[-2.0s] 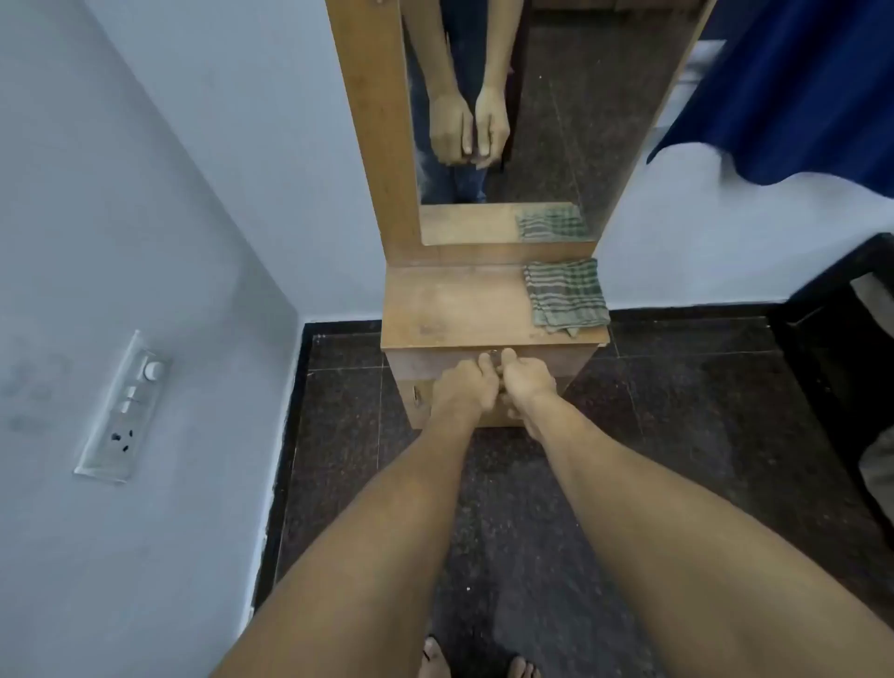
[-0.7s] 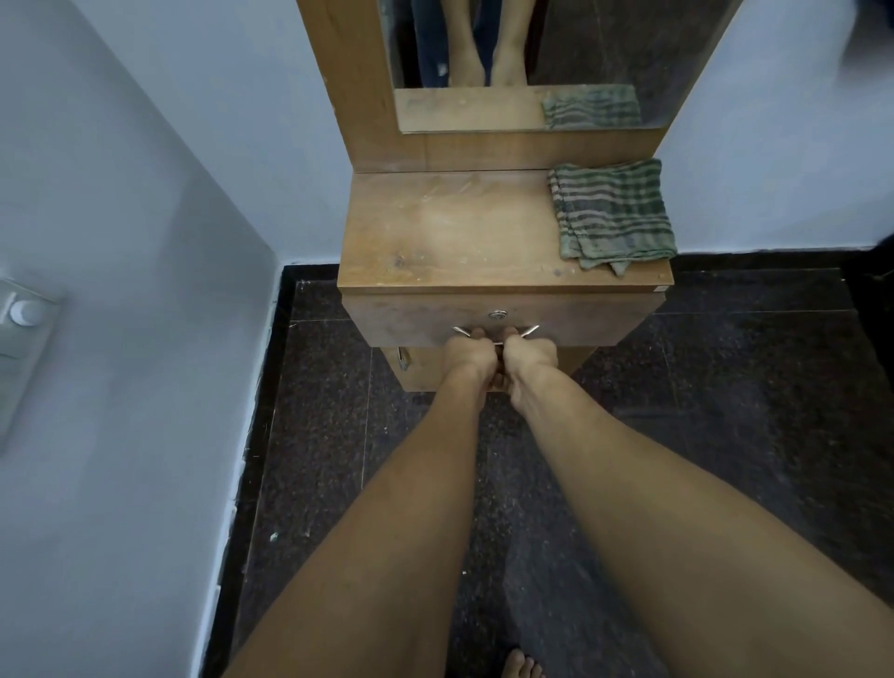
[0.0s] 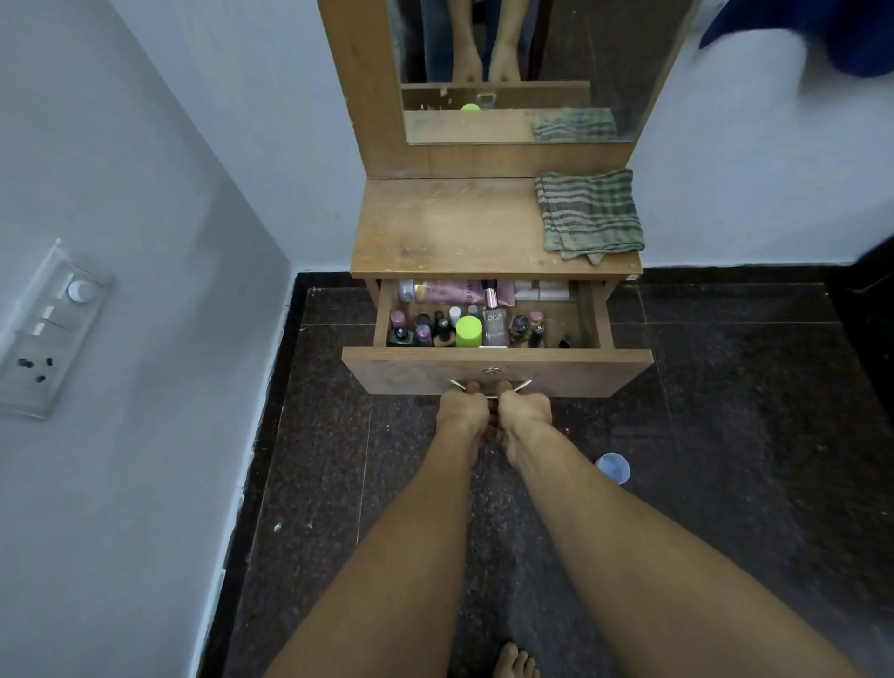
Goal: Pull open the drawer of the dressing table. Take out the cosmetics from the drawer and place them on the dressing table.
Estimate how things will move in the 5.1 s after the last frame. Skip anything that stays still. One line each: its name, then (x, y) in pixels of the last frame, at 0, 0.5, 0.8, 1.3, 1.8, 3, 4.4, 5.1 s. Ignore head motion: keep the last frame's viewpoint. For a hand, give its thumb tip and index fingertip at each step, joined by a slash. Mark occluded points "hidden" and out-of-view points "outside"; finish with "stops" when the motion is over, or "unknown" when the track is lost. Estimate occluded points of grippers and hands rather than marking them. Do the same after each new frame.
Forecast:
wooden drawer with metal handle: (494, 343) (495, 361) (495, 367) (498, 384) stops
pink perfume bottle: (493, 322) (493, 322) (493, 322) (493, 322) (493, 322) (500, 411) (372, 153) (374, 162)
left hand: (475, 386)/(485, 402) (476, 416)/(488, 432) (477, 434)/(487, 448) (473, 477)/(492, 491) (476, 475)/(483, 489) (481, 332)/(480, 332) (381, 354)/(393, 363) (379, 364)/(391, 374)
right hand: (497, 386)/(492, 397) (500, 416)/(496, 430) (501, 433)/(495, 447) (492, 467)/(486, 484) (500, 479)/(492, 494) (490, 370)/(510, 363) (361, 106)/(379, 132) (354, 120)/(379, 138)

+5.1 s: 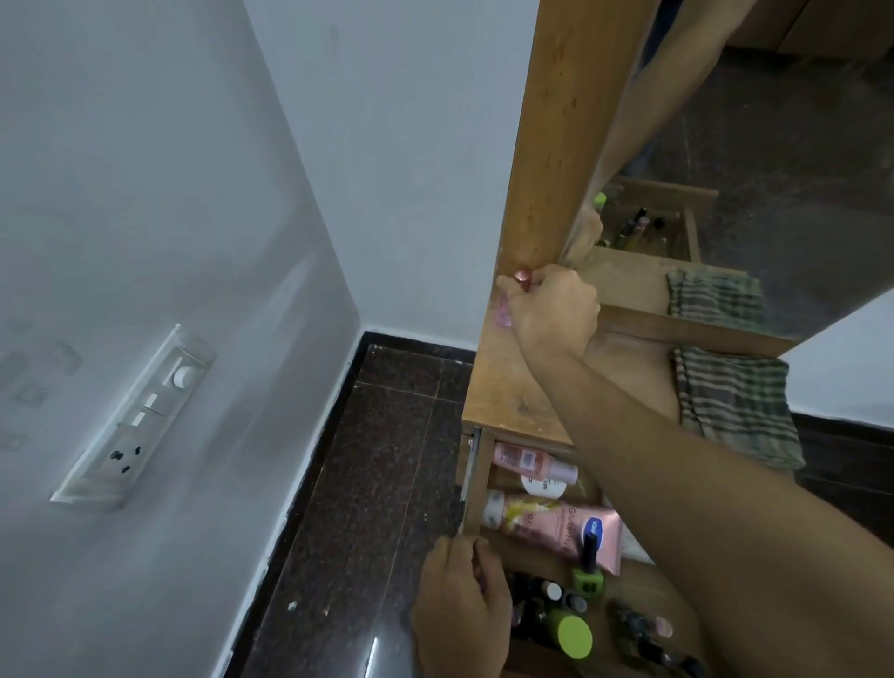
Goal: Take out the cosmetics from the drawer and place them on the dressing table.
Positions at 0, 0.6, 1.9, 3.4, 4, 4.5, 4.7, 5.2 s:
green nail polish with black cap: (588, 570) (588, 570) (503, 317) stops
pink Vaseline lotion tube: (556, 527) (556, 527) (556, 527) (547, 538) (600, 464) (583, 282) (570, 287) (559, 290)
left hand: (483, 546)/(493, 558) (477, 552)/(481, 572) (475, 550)/(478, 564) (479, 552)/(476, 567) (479, 554)/(478, 574) stops
right hand: (503, 271)/(522, 288) (600, 489)/(602, 496) (502, 295)/(513, 298) (592, 564)/(602, 514) (605, 414)/(613, 418) (602, 229)/(594, 237) (585, 236)/(581, 244) (570, 254)/(585, 228)

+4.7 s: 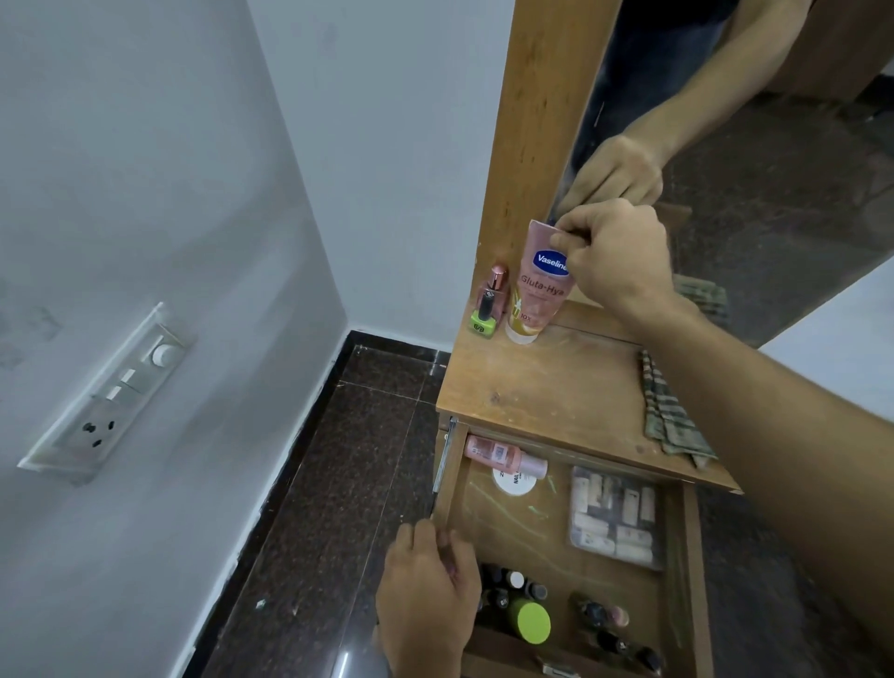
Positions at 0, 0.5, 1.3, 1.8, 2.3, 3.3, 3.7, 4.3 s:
small pink bottle with white cap: (504, 457) (504, 457) (501, 460) (504, 468) (544, 381) (527, 332) stops
right hand: (558, 234)/(555, 242) (544, 251)/(559, 227) (517, 476)/(525, 464) (528, 487)/(538, 474) (535, 383)/(559, 381) (529, 328)/(543, 318) (518, 330)/(536, 326) (522, 468)/(546, 447)

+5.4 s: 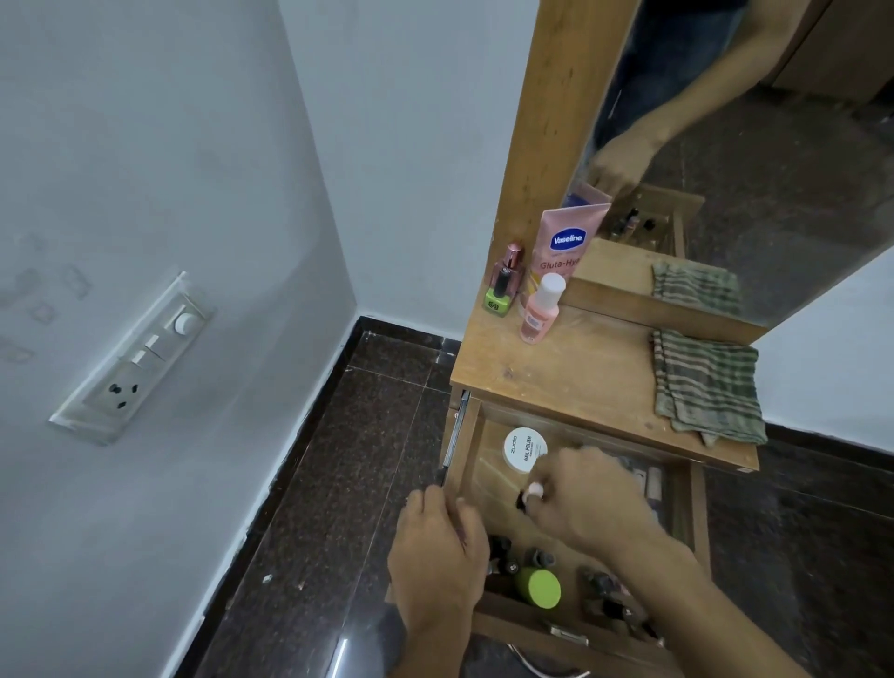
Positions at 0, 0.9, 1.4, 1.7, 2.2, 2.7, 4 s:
dark nail polish with white cap: (529, 496) (487, 307) (486, 307) (493, 300) stops
dark nail polish with black cap: (501, 547) (501, 547) (501, 547) (501, 547) (497, 545) (495, 390) (489, 320)
left hand: (459, 503)/(459, 522) (472, 506)/(465, 523) (460, 501)/(463, 521) (441, 503)/(453, 517) (443, 506)/(454, 517) stops
right hand: (532, 489)/(541, 488) (489, 289)/(503, 272) (480, 287)/(485, 268) (525, 521)/(517, 511) (511, 548)/(508, 536) (505, 379)/(522, 382) (521, 426)/(522, 435)

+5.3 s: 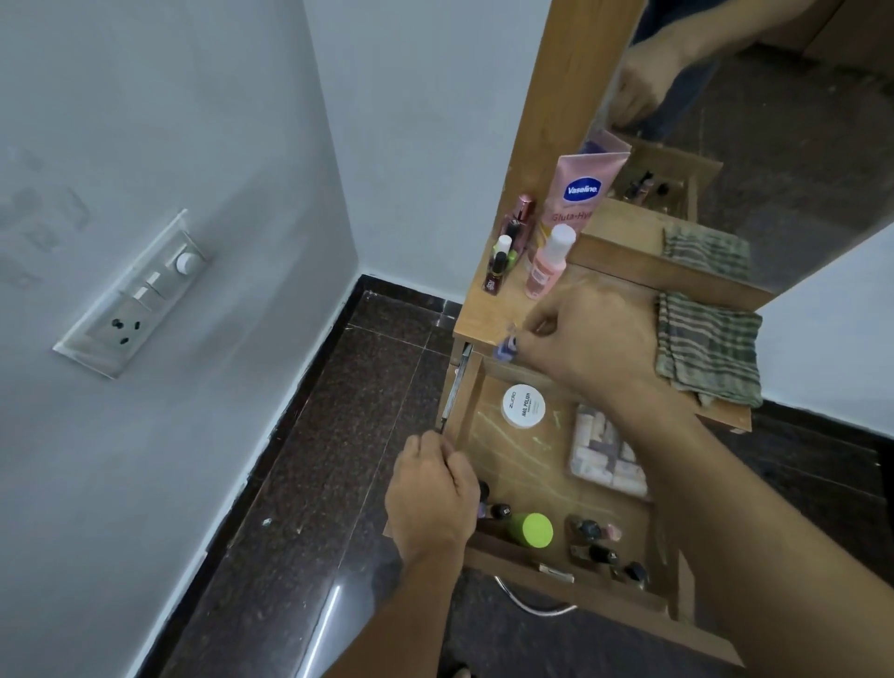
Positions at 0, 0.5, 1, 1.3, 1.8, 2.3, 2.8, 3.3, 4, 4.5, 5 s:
blue nail polish with grey cap: (508, 347) (488, 291) (487, 291) (495, 283) stops
clear nail polish with wide black cap: (482, 492) (482, 492) (482, 492) (482, 492) (482, 492) (479, 479) (502, 316) (485, 297) stops
yellow nail polish with black cap: (499, 512) (499, 512) (499, 512) (499, 512) (499, 512) (499, 512) (499, 512) (499, 512) (499, 512) (502, 512) (495, 371)
right hand: (532, 334)/(531, 339) (497, 263)/(507, 263) (500, 258)/(515, 253) (503, 415)/(495, 410) (498, 486)/(478, 480) (488, 486)/(493, 476) (496, 314)/(508, 323) (484, 286)/(500, 298) (521, 508)/(512, 487) (507, 507)/(502, 488) (503, 363)/(510, 360)

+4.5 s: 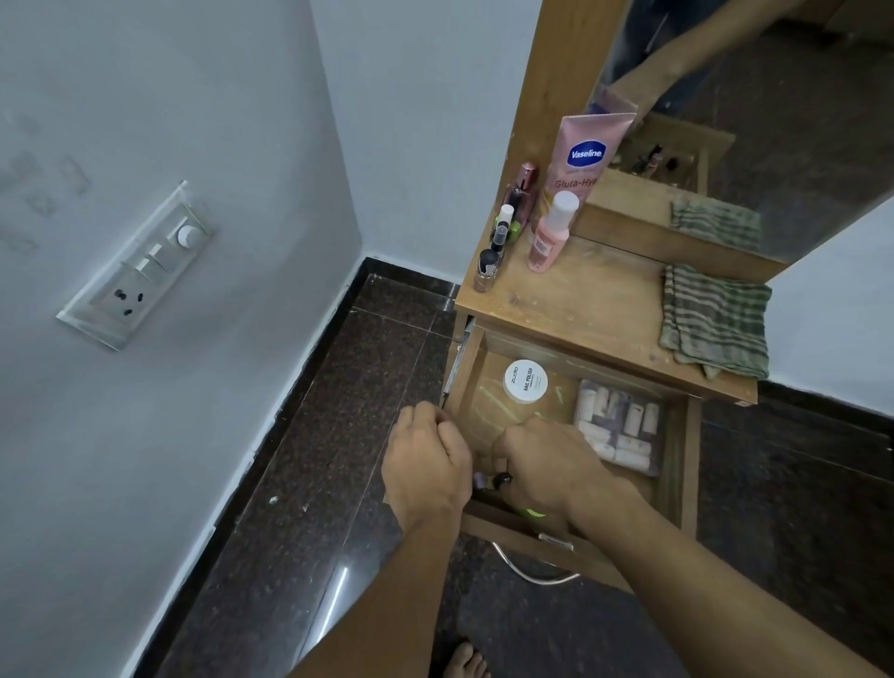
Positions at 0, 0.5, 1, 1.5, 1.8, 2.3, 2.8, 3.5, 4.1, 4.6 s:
yellow nail polish with black cap: (501, 482) (495, 340) (479, 285) stops
blue nail polish with purple cap: (481, 481) (481, 481) (481, 481) (481, 481) (481, 481) (480, 480) (506, 419) (523, 253) (519, 244) (519, 241)
right hand: (506, 476)/(502, 458) (502, 329)/(510, 327) (487, 265)/(491, 261) (488, 267)/(495, 252) (518, 350)/(519, 331) (480, 471)/(486, 467) (510, 416)/(515, 411) (531, 245)/(533, 242) (527, 230)/(529, 228) (536, 308)/(531, 287)

